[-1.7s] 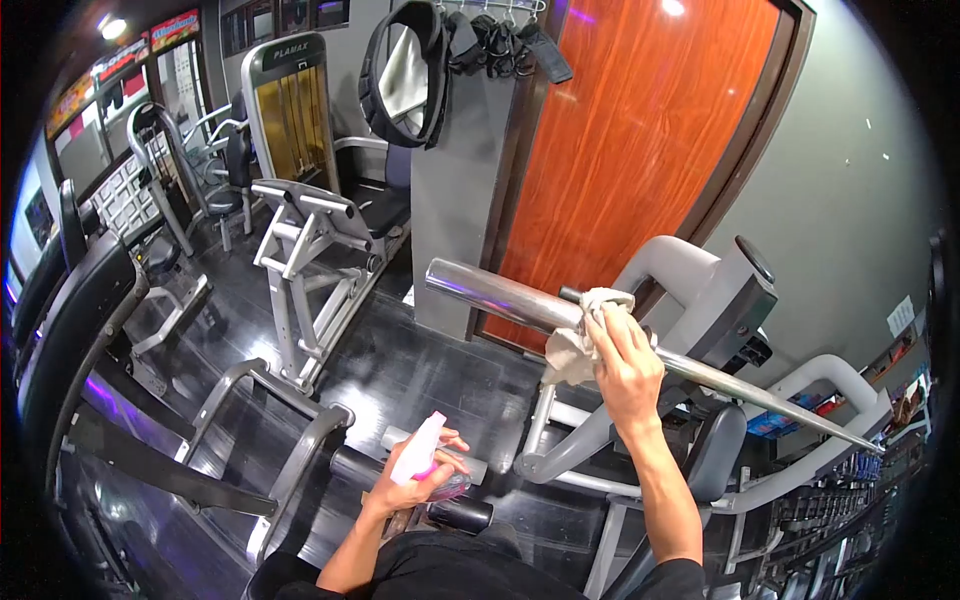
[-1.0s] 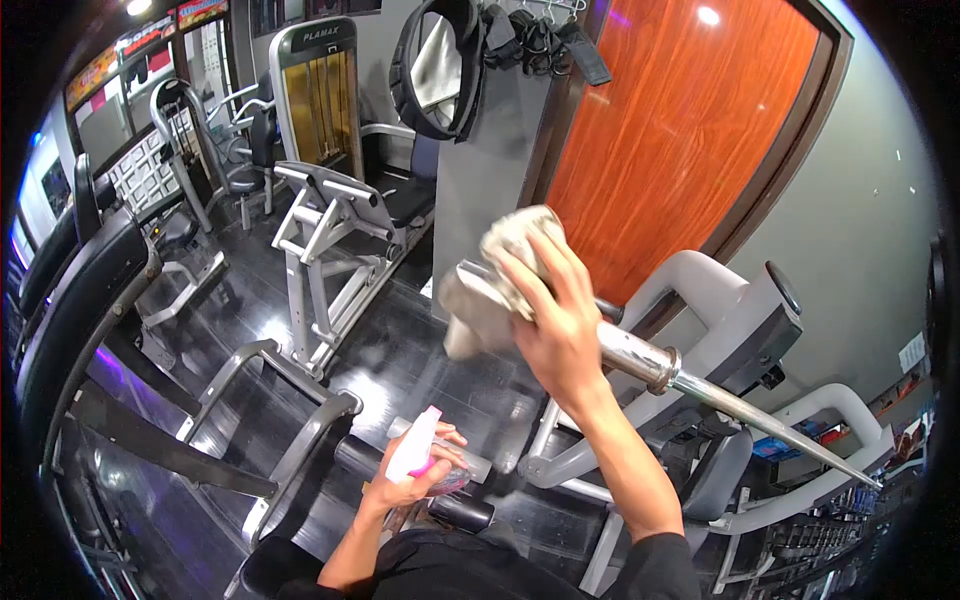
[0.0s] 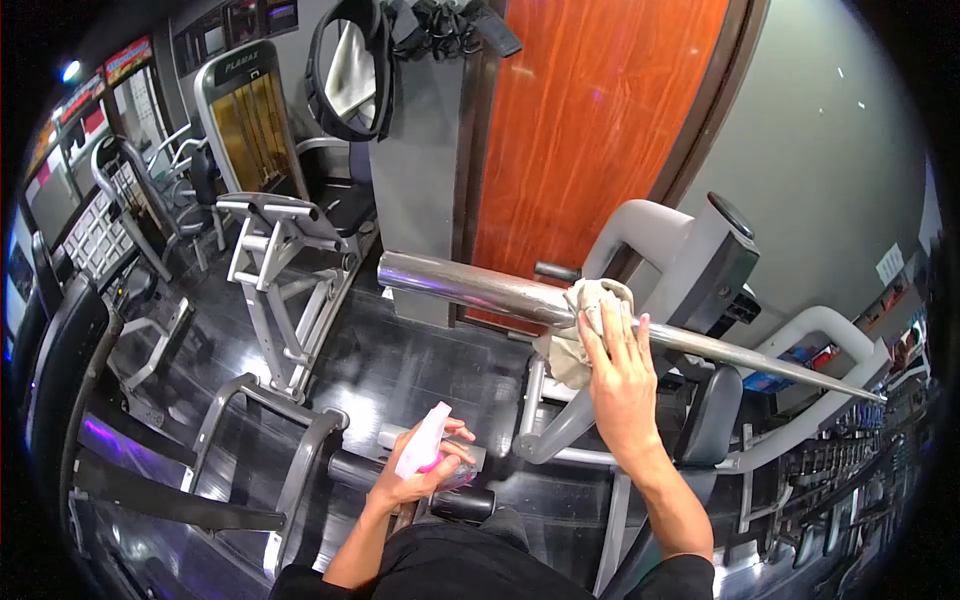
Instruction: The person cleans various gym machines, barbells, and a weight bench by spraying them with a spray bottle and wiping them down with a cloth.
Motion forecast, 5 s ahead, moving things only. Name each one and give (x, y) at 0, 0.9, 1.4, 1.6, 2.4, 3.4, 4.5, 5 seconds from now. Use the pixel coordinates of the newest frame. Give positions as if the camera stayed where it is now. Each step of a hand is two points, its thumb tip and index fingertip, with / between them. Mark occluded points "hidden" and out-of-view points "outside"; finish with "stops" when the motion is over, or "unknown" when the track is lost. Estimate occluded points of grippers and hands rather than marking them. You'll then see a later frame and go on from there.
beige cleaning cloth: (582, 330) (404, 273) (546, 313) (583, 330) (648, 389) (703, 341) (718, 347) (691, 327)
pink and white spray bottle: (427, 449) (412, 459) (410, 449) (420, 442) (544, 455) (631, 458) (657, 454) (650, 450)
left hand: (457, 461)/(459, 423) (444, 470)/(446, 432) (442, 458)/(443, 421) (450, 455)/(453, 417) (568, 473)/(578, 435) (648, 465)/(652, 420) (673, 454)/(677, 415) (668, 448)/(667, 414)
right hand: (600, 360)/(587, 317) (416, 265)/(405, 234) (585, 321)/(563, 294) (620, 348)/(596, 317) (671, 389)/(667, 355) (712, 369)/(711, 348) (724, 350)/(723, 333) (700, 353)/(695, 342)

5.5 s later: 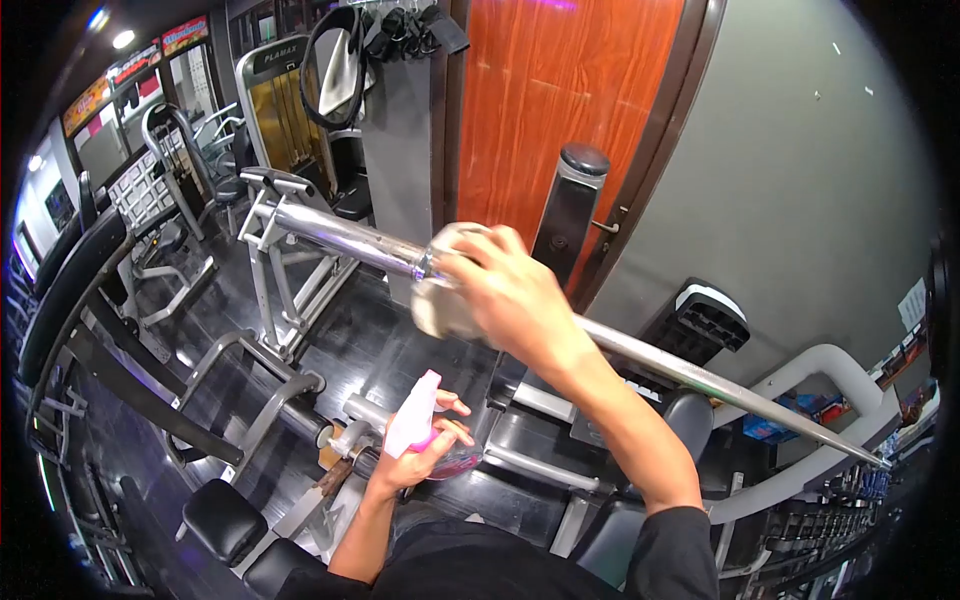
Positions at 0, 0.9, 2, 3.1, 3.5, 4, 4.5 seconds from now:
beige cleaning cloth: (446, 282) (602, 344) (496, 359) (535, 416) (511, 439) (493, 446) (507, 351)
pink and white spray bottle: (420, 424) (441, 449) (432, 464) (458, 471) (473, 476) (452, 472) (397, 472)
left hand: (455, 435)/(453, 398) (471, 463)/(476, 424) (460, 473)/(459, 436) (479, 484)/(483, 456) (490, 490)/(495, 463) (467, 487)/(468, 468) (417, 485)/(418, 471)
right hand: (470, 288)/(448, 262) (635, 371)/(616, 343) (506, 389)/(496, 378) (558, 414)/(550, 392) (534, 435)/(525, 414) (517, 443)/(509, 420) (518, 380)/(499, 364)

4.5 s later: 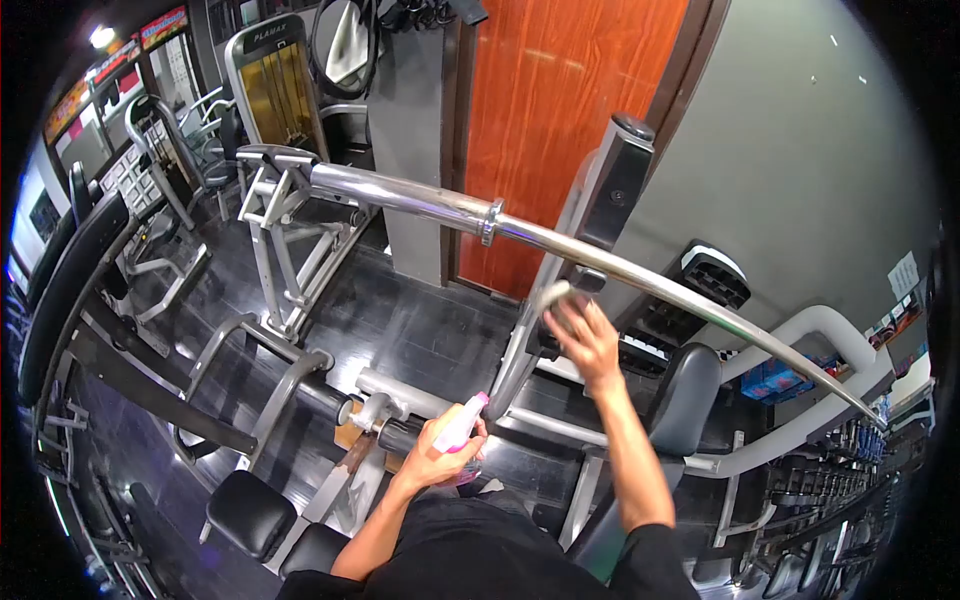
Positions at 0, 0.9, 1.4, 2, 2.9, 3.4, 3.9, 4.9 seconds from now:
beige cleaning cloth: (557, 300) (576, 329) (587, 379) (669, 298) (760, 317) (814, 356) (785, 332) (769, 322)
pink and white spray bottle: (459, 429) (442, 431) (438, 444) (553, 427) (664, 441) (677, 449) (689, 455) (655, 451)
left hand: (481, 439)/(480, 425) (460, 444)/(468, 412) (458, 457)/(462, 439) (570, 447)/(580, 428) (677, 450)/(680, 431) (689, 459)/(692, 441) (700, 462)/(703, 445) (670, 456)/(673, 437)
right hand: (566, 328)/(551, 312) (588, 349)/(584, 314) (609, 380)/(590, 345) (675, 334)/(666, 303) (759, 347)/(761, 324) (807, 379)/(817, 353) (781, 361)/(787, 340) (769, 344)/(777, 316)

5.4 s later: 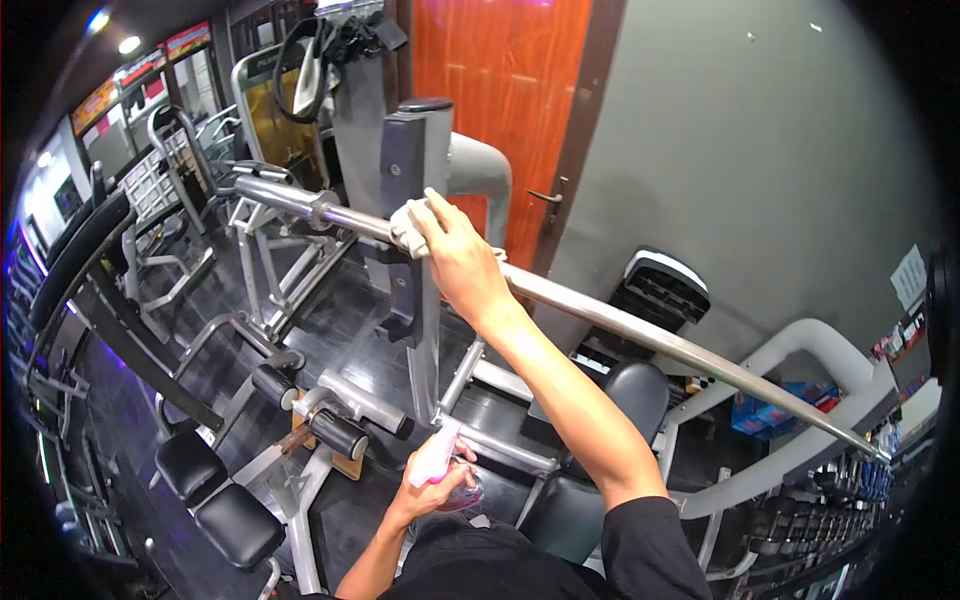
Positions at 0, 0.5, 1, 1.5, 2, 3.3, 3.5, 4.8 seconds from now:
beige cleaning cloth: (411, 226) (421, 253) (581, 315) (636, 306) (680, 346) (738, 373) (779, 387) (478, 209)
pink and white spray bottle: (438, 460) (428, 460) (435, 444) (436, 447) (469, 480) (540, 433) (561, 435) (367, 445)
left hand: (466, 469)/(464, 447) (454, 468)/(450, 437) (458, 459)/(465, 434) (458, 465)/(465, 439) (490, 494)/(498, 472) (563, 449)/(571, 421) (580, 451)/(590, 424) (393, 447)/(385, 423)
right hand: (431, 241)/(420, 206) (449, 292)/(425, 263) (611, 352)/(590, 322) (647, 339)/(648, 294) (696, 389)/(683, 347) (743, 412)/(743, 367) (779, 422)/(785, 377) (485, 208)/(503, 187)

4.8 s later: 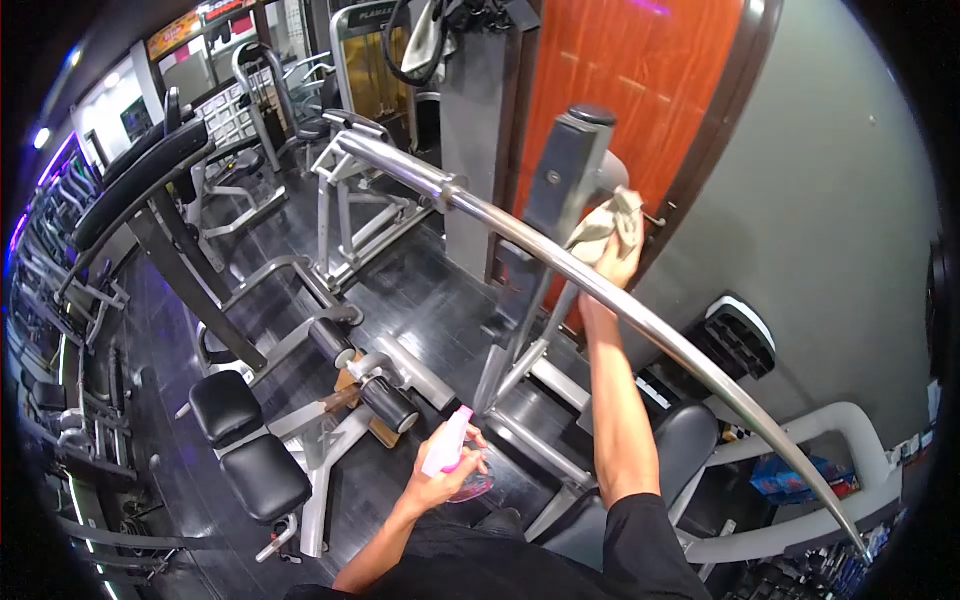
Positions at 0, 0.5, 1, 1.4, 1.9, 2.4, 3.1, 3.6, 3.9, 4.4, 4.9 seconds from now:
beige cleaning cloth: (606, 228) (589, 244) (601, 213) (532, 349) (524, 366) (550, 329) (526, 341) (487, 493) (477, 553) (497, 575) (522, 528)
pink and white spray bottle: (451, 449) (424, 407) (425, 409) (421, 414) (416, 419) (406, 418) (408, 438) (447, 502) (457, 556) (490, 599) outside
left hand: (479, 455)/(476, 430) (447, 419)/(448, 399) (445, 420)/(449, 401) (440, 424)/(442, 407) (432, 428)/(434, 412) (422, 427)/(423, 412) (424, 448)/(428, 431) (451, 516)/(478, 494) (465, 573)/(489, 548) outside/(507, 584) (524, 528)/(525, 525)
right hand: (614, 229)/(635, 212) (569, 283)/(573, 248) (581, 241)/(600, 210) (536, 349)/(547, 326) (516, 371)/(526, 353) (537, 344)/(552, 318) (512, 373)/(521, 335) (487, 508)/(494, 490) (479, 573)/(509, 556) (464, 599)/(507, 591) (567, 593)/(577, 591)

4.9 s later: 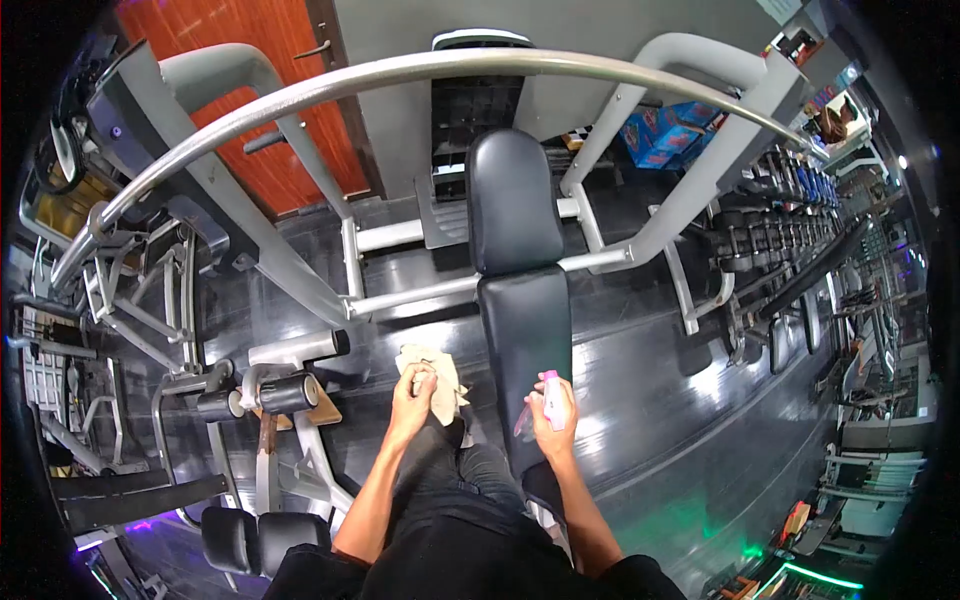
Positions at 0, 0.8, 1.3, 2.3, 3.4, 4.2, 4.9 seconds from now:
beige cleaning cloth: (432, 378) (463, 269) (469, 180) (543, 224) (499, 111) (525, 257) (524, 294)
pink and white spray bottle: (550, 405) (536, 228) (531, 208) (576, 291) (571, 328) (548, 287) (505, 300)
left hand: (433, 377)/(432, 373) (453, 260)/(457, 254) (471, 170)/(454, 162) (538, 234)/(546, 232) (508, 123)/(517, 116) (544, 324)/(540, 268) (517, 314)/(523, 274)
right hand: (534, 394)/(543, 384) (520, 217)/(523, 221) (517, 195)/(522, 200) (566, 279)/(563, 283) (561, 316)/(558, 320) (524, 287)/(545, 271) (535, 283)/(516, 279)

